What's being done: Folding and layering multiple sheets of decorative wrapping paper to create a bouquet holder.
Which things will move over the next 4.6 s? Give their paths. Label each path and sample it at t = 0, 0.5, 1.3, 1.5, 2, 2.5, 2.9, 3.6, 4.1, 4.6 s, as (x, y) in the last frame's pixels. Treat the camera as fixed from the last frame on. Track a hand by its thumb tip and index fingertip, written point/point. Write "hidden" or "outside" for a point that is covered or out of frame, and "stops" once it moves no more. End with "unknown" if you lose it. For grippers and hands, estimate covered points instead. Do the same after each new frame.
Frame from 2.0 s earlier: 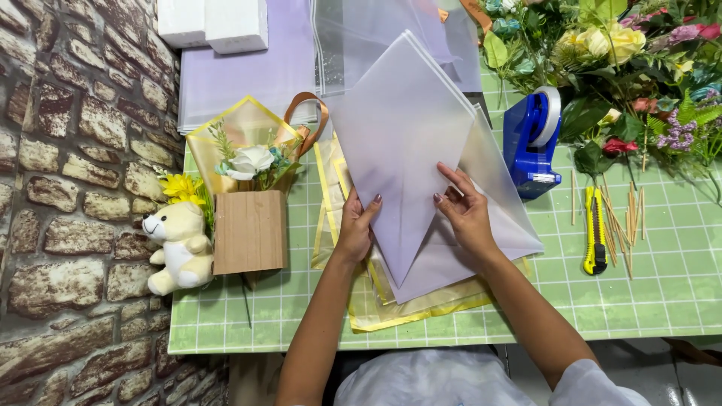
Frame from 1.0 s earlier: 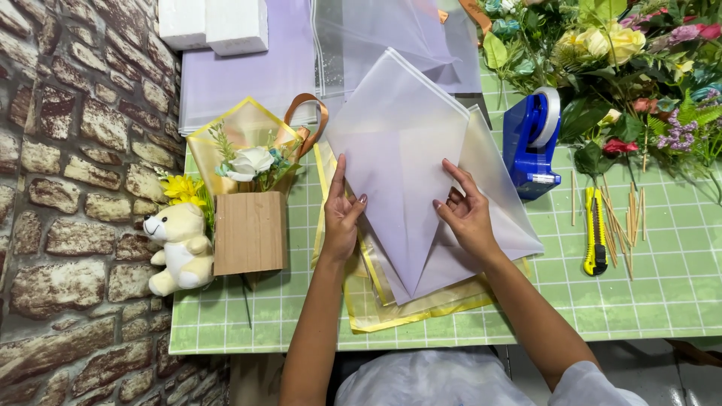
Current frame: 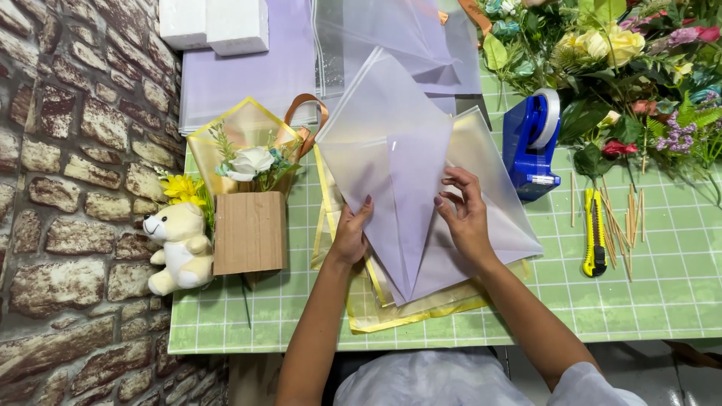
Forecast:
folded translucent lavender wrapping sheet: (391, 164) (400, 179) (405, 201) (406, 201) (406, 201) (406, 201) (406, 201) (438, 200) (462, 181) (373, 143)
cardboard flower holder with yellow wrap: (249, 198) (249, 198) (249, 198) (249, 198) (253, 194) (327, 174) (382, 169) (337, 166) (367, 166) (380, 243)
left hand: (369, 194)/(373, 195) (364, 194)/(334, 164) (295, 199)/(286, 189) (239, 210)/(224, 199) (263, 222)/(223, 207) (323, 212)/(287, 189) (376, 209)/(351, 178) (346, 211)/(328, 196) (353, 214)/(331, 189) (375, 220)/(352, 195)
right hand: (437, 197)/(446, 171) (434, 196)/(452, 168) (366, 230)/(365, 196) (319, 228)/(320, 195) (270, 221)/(298, 203) (326, 204)/(357, 172) (386, 210)/(398, 166) (438, 189)/(449, 163) (485, 179)/(495, 156) (367, 244)/(360, 201)

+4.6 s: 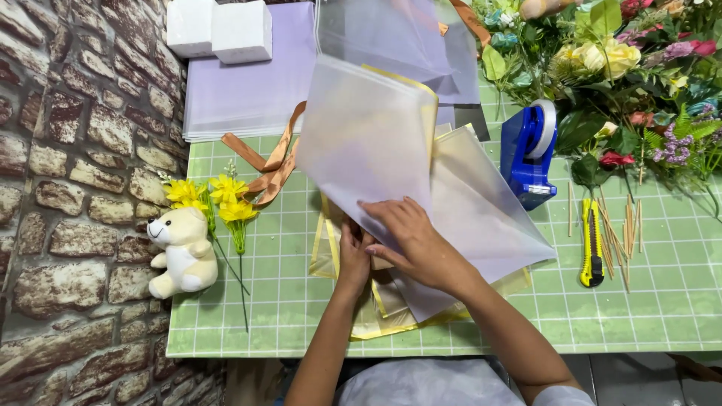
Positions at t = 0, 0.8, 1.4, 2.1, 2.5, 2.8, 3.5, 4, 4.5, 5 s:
folded translucent lavender wrapping sheet: (372, 152) (380, 168) (363, 135) (365, 130) (362, 130) (362, 129) (365, 132) (373, 144) stops
cardboard flower holder with yellow wrap: (379, 250) (393, 260) (432, 166) (381, 252) stops
left hand: (374, 227)/(351, 202) (388, 241)/(373, 209) (372, 238)/(360, 212) (370, 232)/(351, 210) (369, 230)/(350, 208) (368, 230)/(351, 207) (366, 227)/(359, 194) (364, 224)/(352, 191) stops
right hand: (365, 252)/(359, 209) (385, 244)/(385, 206) (377, 211)/(366, 174) (373, 224)/(370, 187) (372, 222)/(369, 185) (372, 223)/(369, 186) (371, 221)/(370, 184) (372, 220)/(390, 176) (372, 222)/(389, 177) (376, 225)/(389, 179)

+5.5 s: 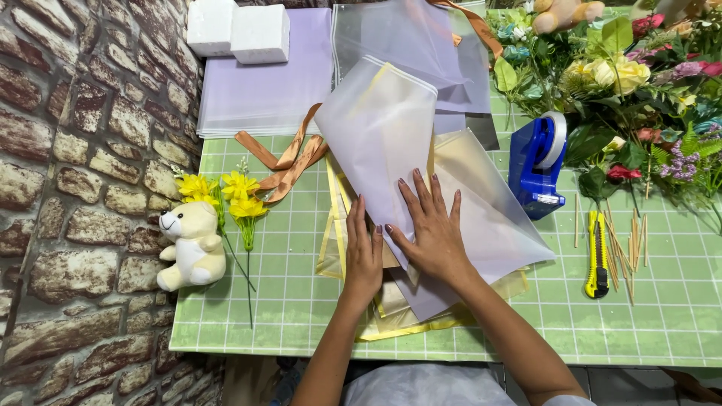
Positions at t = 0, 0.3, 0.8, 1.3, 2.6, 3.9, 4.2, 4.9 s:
left hand: (376, 227)/(363, 196) (383, 228)/(382, 200) (387, 232)/(394, 206) (387, 233)/(393, 204) (402, 233)/(404, 206) (407, 230)/(397, 198) (407, 229)/(395, 193) (400, 221)/(404, 190)
right hand: (386, 227)/(398, 183) (387, 226)/(398, 183) (391, 226)/(403, 182) (390, 226)/(402, 182) (411, 221)/(416, 184) (416, 225)/(413, 196) (415, 225)/(415, 191) (412, 221)/(415, 185)

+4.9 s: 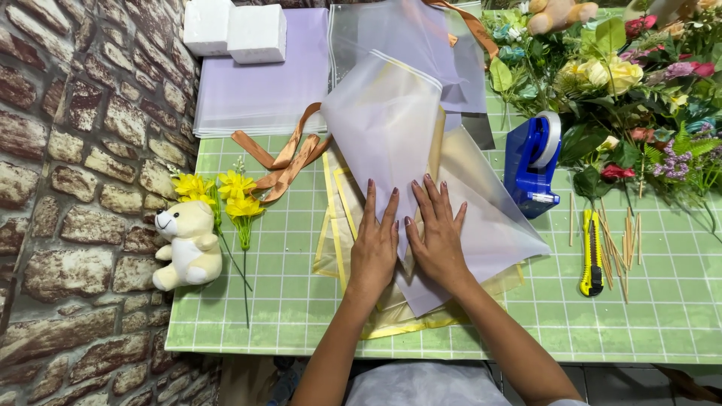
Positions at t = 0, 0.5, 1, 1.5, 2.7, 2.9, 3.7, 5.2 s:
piece of clear tape: hidden hidden hidden hidden (545, 212) (476, 209) (423, 194) hidden
right hand: (408, 221)/(411, 185) (443, 208)/(447, 178) (545, 191)/(538, 187) (551, 187)/(540, 191) (552, 213)/(542, 213) (482, 201)/(474, 207) (419, 197)/(438, 154) (412, 196)/(418, 164)

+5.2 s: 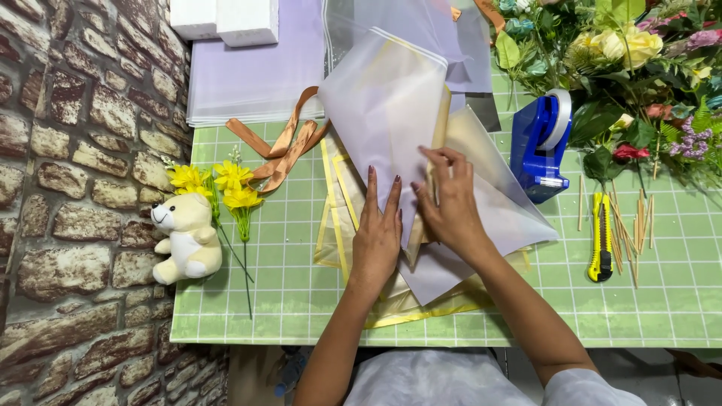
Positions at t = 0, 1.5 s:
cardboard flower holder with yellow wrap: (420, 226) (404, 216)
left hand: (397, 212)/(399, 178) (381, 204)/(353, 180)
right hand: (417, 182)/(422, 148) (414, 200)/(430, 160)

